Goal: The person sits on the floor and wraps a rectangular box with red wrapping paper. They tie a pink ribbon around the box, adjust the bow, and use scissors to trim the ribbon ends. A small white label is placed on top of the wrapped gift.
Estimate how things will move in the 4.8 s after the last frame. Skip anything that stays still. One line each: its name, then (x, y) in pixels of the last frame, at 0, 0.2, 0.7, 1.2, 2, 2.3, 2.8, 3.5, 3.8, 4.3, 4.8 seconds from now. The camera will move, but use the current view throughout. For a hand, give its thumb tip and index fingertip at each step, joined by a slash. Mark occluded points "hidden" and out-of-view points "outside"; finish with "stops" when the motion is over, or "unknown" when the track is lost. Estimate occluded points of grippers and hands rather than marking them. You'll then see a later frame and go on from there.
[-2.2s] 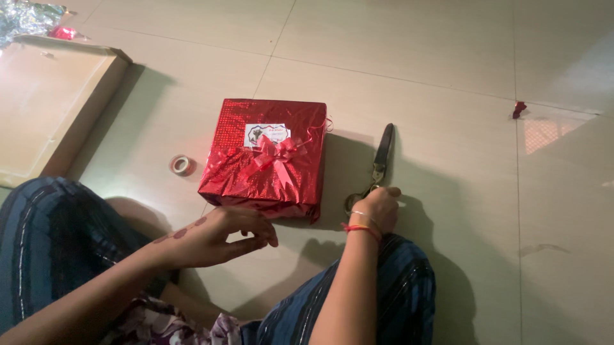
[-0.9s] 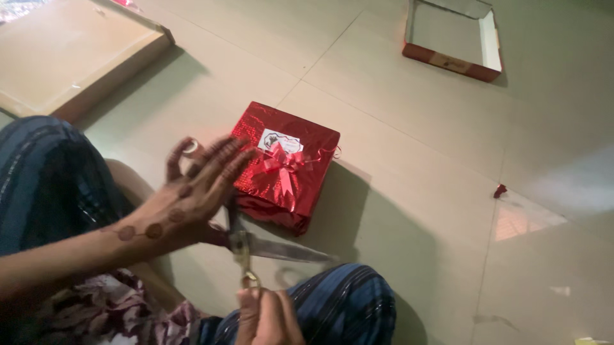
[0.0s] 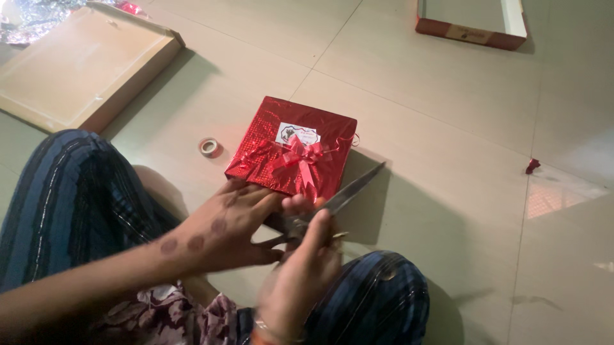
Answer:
large scissors with brass handles: (307, 222) (382, 206) (361, 204) (346, 211) (344, 156) (350, 157) (345, 159) (343, 166) (344, 166) (331, 184) (257, 264)
pink ribbon bow with thin tails: (300, 157) (300, 157) (310, 159) (304, 161) (303, 146) (313, 147) (312, 154) (312, 160) (313, 157) (313, 160) (314, 153)
left hand: (278, 258)/(286, 205) (303, 163)/(308, 149) (345, 138)/(339, 125) (345, 140)/(340, 136) (345, 120)/(345, 112) (325, 120)/(327, 114) (334, 140)/(337, 134) stops
right hand: (326, 217)/(314, 203) (401, 179)/(388, 182) (358, 176)/(362, 184) (347, 183)/(369, 188) (327, 128)/(368, 150) (338, 132)/(368, 156) (348, 133)/(370, 160) (346, 136)/(360, 159) (347, 133)/(359, 156) (332, 137)/(349, 160) (258, 249)/(258, 246)

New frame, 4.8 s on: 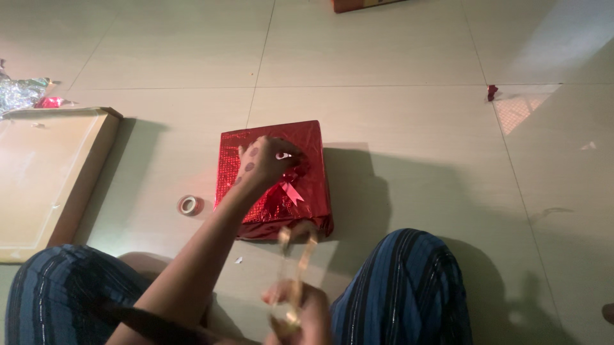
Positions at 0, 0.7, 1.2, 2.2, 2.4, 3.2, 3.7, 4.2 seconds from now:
large scissors with brass handles: (283, 311) (383, 320) (368, 301) (315, 238) (294, 222) (260, 198) (261, 194) (238, 240)
pink ribbon bow with thin tails: (290, 180) (278, 169) (279, 175) (275, 174) (276, 174) (282, 173) (283, 171) (278, 173)
left hand: (302, 162)/(302, 156) (309, 185)/(304, 180) (295, 207)/(289, 208) (233, 193)/(232, 188) (226, 198)/(228, 188) (219, 194)/(226, 181) (239, 180)/(242, 177) (240, 180)/(242, 174)
right hand: (277, 297)/(276, 292) (383, 317)/(395, 295) (343, 286)/(371, 272) (296, 215)/(328, 215) (261, 197)/(308, 174) (239, 179)/(271, 177) (238, 176)/(273, 171) (197, 220)/(241, 200)

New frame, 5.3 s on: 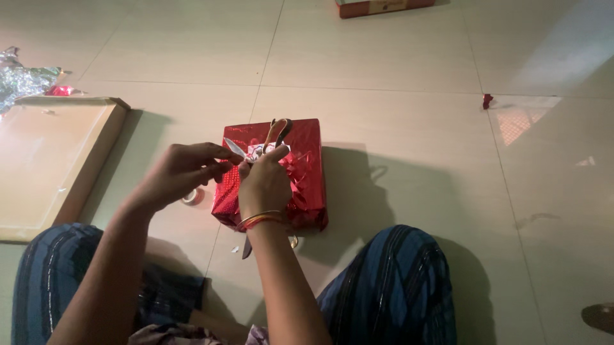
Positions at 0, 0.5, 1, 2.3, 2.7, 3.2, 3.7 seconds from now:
large scissors with brass handles: (261, 174) (263, 181) (265, 195) (360, 194) (361, 201) stops
left hand: (223, 166)/(232, 157) (244, 170)/(250, 166) (241, 172)/(247, 170) (235, 197)/(233, 186) (233, 168)/(238, 163) (237, 195)/(239, 185) (233, 236)/(242, 216)
right hand: (242, 163)/(278, 154) (246, 161)/(280, 160) (236, 172)/(271, 168) (363, 185)/(380, 188) (336, 160)/(346, 166) (287, 191)/(294, 203) (300, 203)/(312, 213)

